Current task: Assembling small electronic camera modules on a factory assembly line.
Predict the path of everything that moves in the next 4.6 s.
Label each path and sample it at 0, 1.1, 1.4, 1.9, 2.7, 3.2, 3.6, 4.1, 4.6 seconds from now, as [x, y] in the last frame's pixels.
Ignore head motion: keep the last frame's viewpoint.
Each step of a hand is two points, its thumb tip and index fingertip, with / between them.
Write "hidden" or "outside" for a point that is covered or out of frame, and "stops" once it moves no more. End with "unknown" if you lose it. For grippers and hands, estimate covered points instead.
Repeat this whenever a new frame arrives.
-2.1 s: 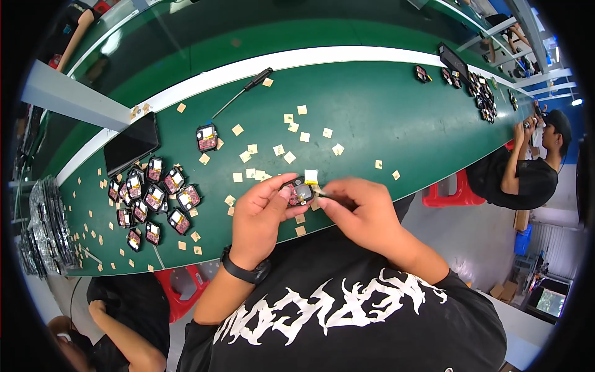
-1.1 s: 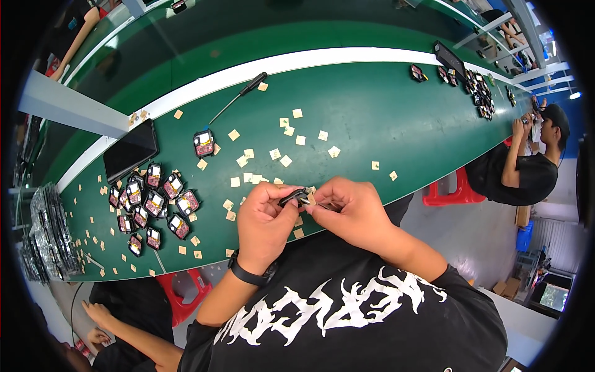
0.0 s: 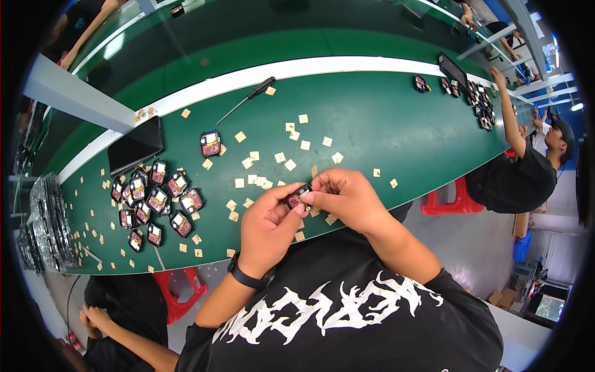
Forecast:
black camera module with red circuit board: [298, 198] [225, 203] [134, 189] hidden hidden hidden hidden hidden hidden
black camera module with red circuit board: [420, 84] [420, 84] [420, 84] [349, 146] [284, 194] [283, 190] [280, 192] [275, 190] [274, 192]
metal tweezers: hidden hidden hidden hidden [326, 198] [305, 195] [301, 201] hidden hidden
left hand: [299, 206]/[298, 186] [219, 208]/[212, 191] [134, 203]/[129, 195] [252, 195]/[235, 155] [284, 200]/[274, 171] [277, 193]/[275, 178] [270, 192]/[274, 175] [277, 195]/[277, 181] [277, 196]/[275, 185]
right hand: [304, 197]/[314, 197] [344, 182]/[347, 175] [427, 96]/[441, 93] [350, 168]/[346, 131] [315, 206]/[338, 210] [305, 209]/[312, 203] [301, 214]/[308, 206] [296, 191]/[299, 187] [292, 199]/[294, 195]

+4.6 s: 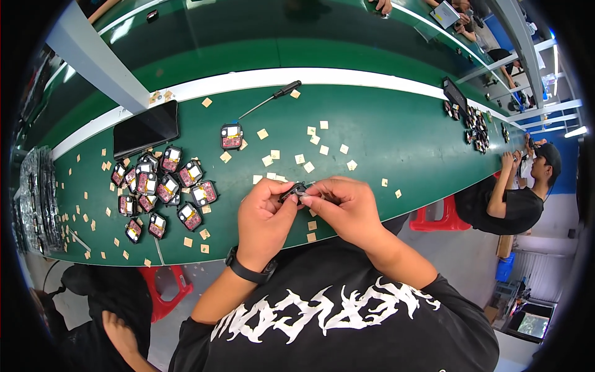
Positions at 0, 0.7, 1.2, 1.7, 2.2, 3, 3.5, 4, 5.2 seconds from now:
black camera module with red circuit board: [295, 192] [298, 196] [303, 195] [323, 228] [299, 234] [286, 240] [298, 243] [260, 215] hidden
metal tweezers: hidden hidden hidden hidden [368, 229] [304, 259] [311, 261] [372, 198] hidden
left hand: [293, 197]/[291, 186] [295, 205]/[295, 192] [297, 203]/[296, 183] [307, 237]/[315, 212] [284, 241]/[296, 214] [276, 252]/[286, 226] [281, 254]/[296, 230] [264, 226]/[261, 203] [153, 167]/[141, 184]
right hand: [307, 200]/[309, 197] [303, 195]/[307, 191] [306, 194]/[311, 192] [329, 240]/[333, 226] [337, 238]/[350, 233] [325, 251]/[326, 249] [337, 266]/[340, 262] [379, 200]/[379, 194] [465, 113]/[467, 110]

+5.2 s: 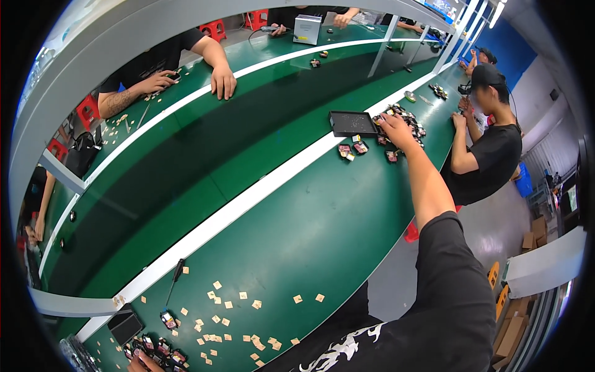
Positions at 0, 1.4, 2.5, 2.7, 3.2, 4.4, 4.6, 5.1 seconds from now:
black camera module with red circuit board: hidden [247, 318] [258, 336] [258, 337] [259, 337] [259, 329] stops
metal tweezers: hidden [274, 310] [283, 326] [286, 322] [289, 333] [282, 313] [277, 312] [291, 301]
left hand: [140, 353]/[142, 360] [254, 323]/[240, 303] [260, 343]/[256, 321] [259, 343]/[254, 322] [261, 341]/[262, 331] [264, 336]/[266, 321] [264, 337]/[268, 322] [265, 333]/[264, 319]
right hand: [378, 122]/[380, 115] [284, 315]/[285, 307] [272, 344]/[273, 335] [271, 340]/[272, 333] [271, 339]/[272, 336] [264, 327]/[273, 321] [264, 329]/[274, 324] [283, 308]/[285, 313]

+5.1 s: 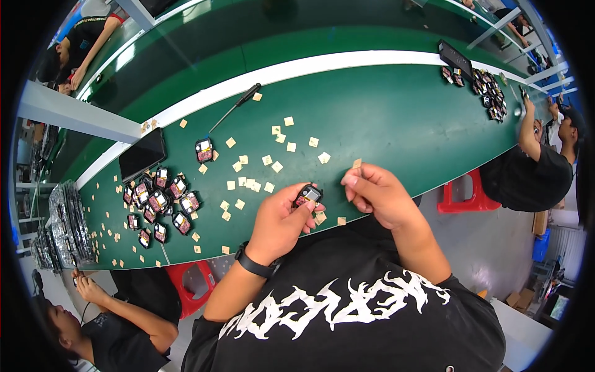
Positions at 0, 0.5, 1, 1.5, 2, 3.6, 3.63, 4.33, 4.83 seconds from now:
black camera module with red circuit board: [308, 196] [305, 208] [309, 219] [313, 228] [318, 236] [315, 247] [315, 247] [314, 248] [313, 240]
metal tweezers: [361, 173] [366, 176] [351, 216] [350, 235] [331, 250] [327, 262] [327, 262] [326, 262] [331, 253]
left hand: [311, 202]/[316, 186] [297, 222]/[309, 187] [302, 233]/[314, 193] [299, 242]/[317, 202] [299, 249]/[325, 210] [300, 256]/[324, 222] [300, 256]/[324, 222] [305, 259]/[324, 227] [301, 254]/[320, 219]
right hand: [349, 177]/[346, 185] [353, 179]/[352, 186] [345, 219]/[360, 218] [372, 238]/[370, 226] [361, 254]/[355, 243] [353, 266]/[348, 256] [354, 267]/[348, 257] [355, 265]/[347, 256] [357, 263]/[347, 245]

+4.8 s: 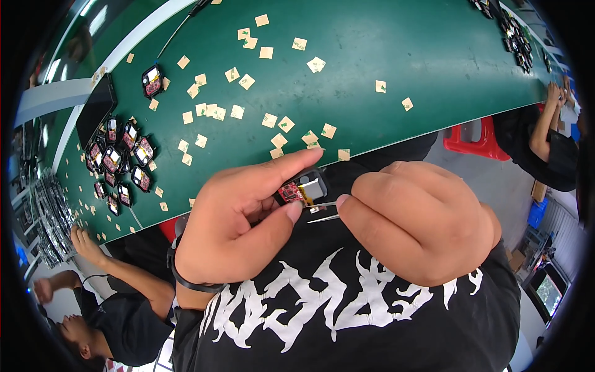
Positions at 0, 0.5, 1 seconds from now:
metal tweezers: [330, 211] [322, 219] [315, 205]
left hand: [285, 210]/[312, 156] [274, 219]/[310, 162] [283, 210]/[308, 156]
right hand: [368, 226]/[356, 202] [365, 235]/[350, 214] [360, 223]/[347, 204]

